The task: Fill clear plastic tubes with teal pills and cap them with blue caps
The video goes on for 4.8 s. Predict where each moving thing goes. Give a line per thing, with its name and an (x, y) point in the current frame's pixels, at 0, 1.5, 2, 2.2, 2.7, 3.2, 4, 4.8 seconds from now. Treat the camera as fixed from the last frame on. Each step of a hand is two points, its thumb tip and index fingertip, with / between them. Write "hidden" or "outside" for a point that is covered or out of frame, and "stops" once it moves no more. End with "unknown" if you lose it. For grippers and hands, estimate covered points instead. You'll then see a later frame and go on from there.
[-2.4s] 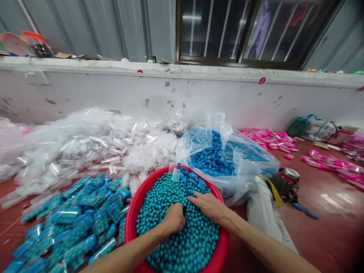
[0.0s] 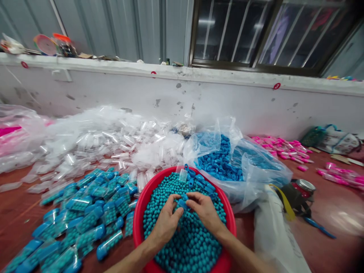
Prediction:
clear plastic tube: (183, 176) (183, 176) (182, 177) (178, 206) (180, 208) (184, 211) (184, 213) hidden
blue cap: hidden (212, 198) (203, 199) (203, 200) hidden hidden (189, 204) (194, 207)
left hand: (185, 207)/(183, 198) (154, 185)/(165, 177) (177, 186)/(181, 188) (175, 208)/(176, 206) (193, 215)/(197, 212) (190, 210)/(187, 210) (188, 208)/(187, 204) unknown
right hand: (187, 200)/(184, 196) (192, 210)/(185, 204) (210, 198)/(204, 196) (208, 195)/(207, 194) (201, 202)/(199, 193) (198, 202)/(191, 196) (190, 201)/(192, 206) (192, 212)/(201, 221)

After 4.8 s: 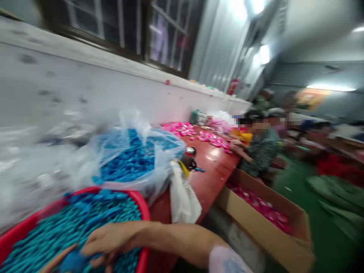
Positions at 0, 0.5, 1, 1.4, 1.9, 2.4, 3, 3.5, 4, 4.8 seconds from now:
blue cap: (74, 262) (72, 262) (71, 263) outside outside outside outside outside hidden hidden

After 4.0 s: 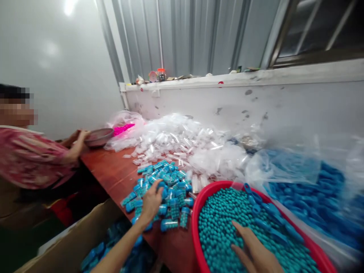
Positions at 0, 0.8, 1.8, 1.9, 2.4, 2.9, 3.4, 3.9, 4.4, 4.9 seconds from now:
clear plastic tube: (238, 186) hidden (222, 221) (227, 223) (232, 236) (227, 228) (228, 228) (226, 227) (225, 227) (222, 227)
blue cap: hidden hidden hidden hidden (261, 197) (258, 197) (239, 218) (236, 216) (234, 215) (229, 213)
left hand: (165, 188)/(165, 181) (200, 194)/(205, 193) (223, 224)/(229, 214) (231, 227)/(234, 222) (244, 235)/(237, 234) (237, 223)/(233, 224) (237, 222)/(233, 221) (235, 222)/(231, 209) (234, 221)/(230, 209) (229, 217)/(228, 210)

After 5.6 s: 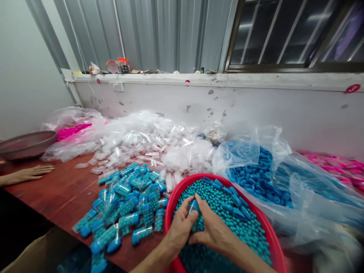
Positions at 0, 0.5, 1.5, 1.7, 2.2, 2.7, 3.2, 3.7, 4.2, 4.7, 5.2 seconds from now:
filled tube with blue cap: (159, 220) (159, 220) (160, 204) (160, 204) (159, 205) (159, 204) (152, 213) (139, 224) stops
filled tube with blue cap: (142, 234) (142, 234) (135, 234) (133, 235) hidden hidden hidden hidden hidden hidden hidden
bunch of filled tubes with blue caps: (125, 203) (125, 203) (123, 204) (122, 204) (119, 201) (117, 203) (116, 203) (114, 201) stops
left hand: (198, 209)/(197, 197) (198, 211)/(198, 205) (160, 216)/(164, 203) (162, 219)/(166, 208) (136, 231)/(141, 224) (153, 208)/(158, 194) (139, 220)/(148, 209) (126, 230)/(134, 219) (148, 204)/(155, 192) (150, 199)/(159, 188) (157, 195)/(161, 185)
right hand: (191, 239)/(194, 196) (193, 235)/(191, 203) (193, 228)/(188, 212) (194, 228)/(189, 215) (194, 231)/(189, 218) (194, 228)/(188, 220) (194, 229)/(188, 220) stops

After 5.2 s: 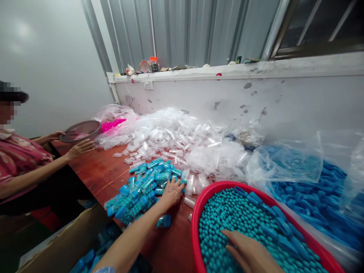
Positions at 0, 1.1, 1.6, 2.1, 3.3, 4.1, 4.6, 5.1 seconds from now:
clear plastic tube: hidden hidden hidden (233, 220) (235, 221) (238, 206) stops
clear plastic tube: hidden hidden hidden (196, 204) (196, 204) (196, 204) (192, 197) (189, 192)
left hand: (181, 194)/(184, 185) (185, 190)/(193, 186) (202, 186)/(204, 185) (237, 238)/(237, 222) (239, 239)/(239, 230) (229, 202)/(236, 209) unknown
right hand: (227, 249)/(220, 235) (232, 243)/(223, 233) (239, 226)/(233, 207) (240, 225)/(232, 216) (243, 227)/(234, 218) (239, 234)/(237, 229) (249, 220)/(243, 209) (248, 221)/(241, 214)

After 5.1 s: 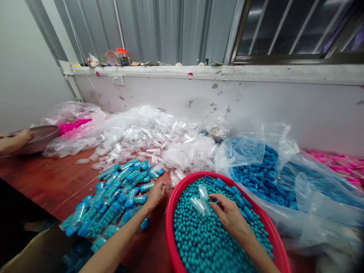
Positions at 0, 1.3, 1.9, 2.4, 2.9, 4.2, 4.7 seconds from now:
clear plastic tube: (164, 189) (218, 217) (218, 217) hidden hidden hidden hidden
clear plastic tube: hidden (156, 188) (203, 204) stops
clear plastic tube: hidden hidden hidden hidden (176, 166) (192, 186) (192, 186)

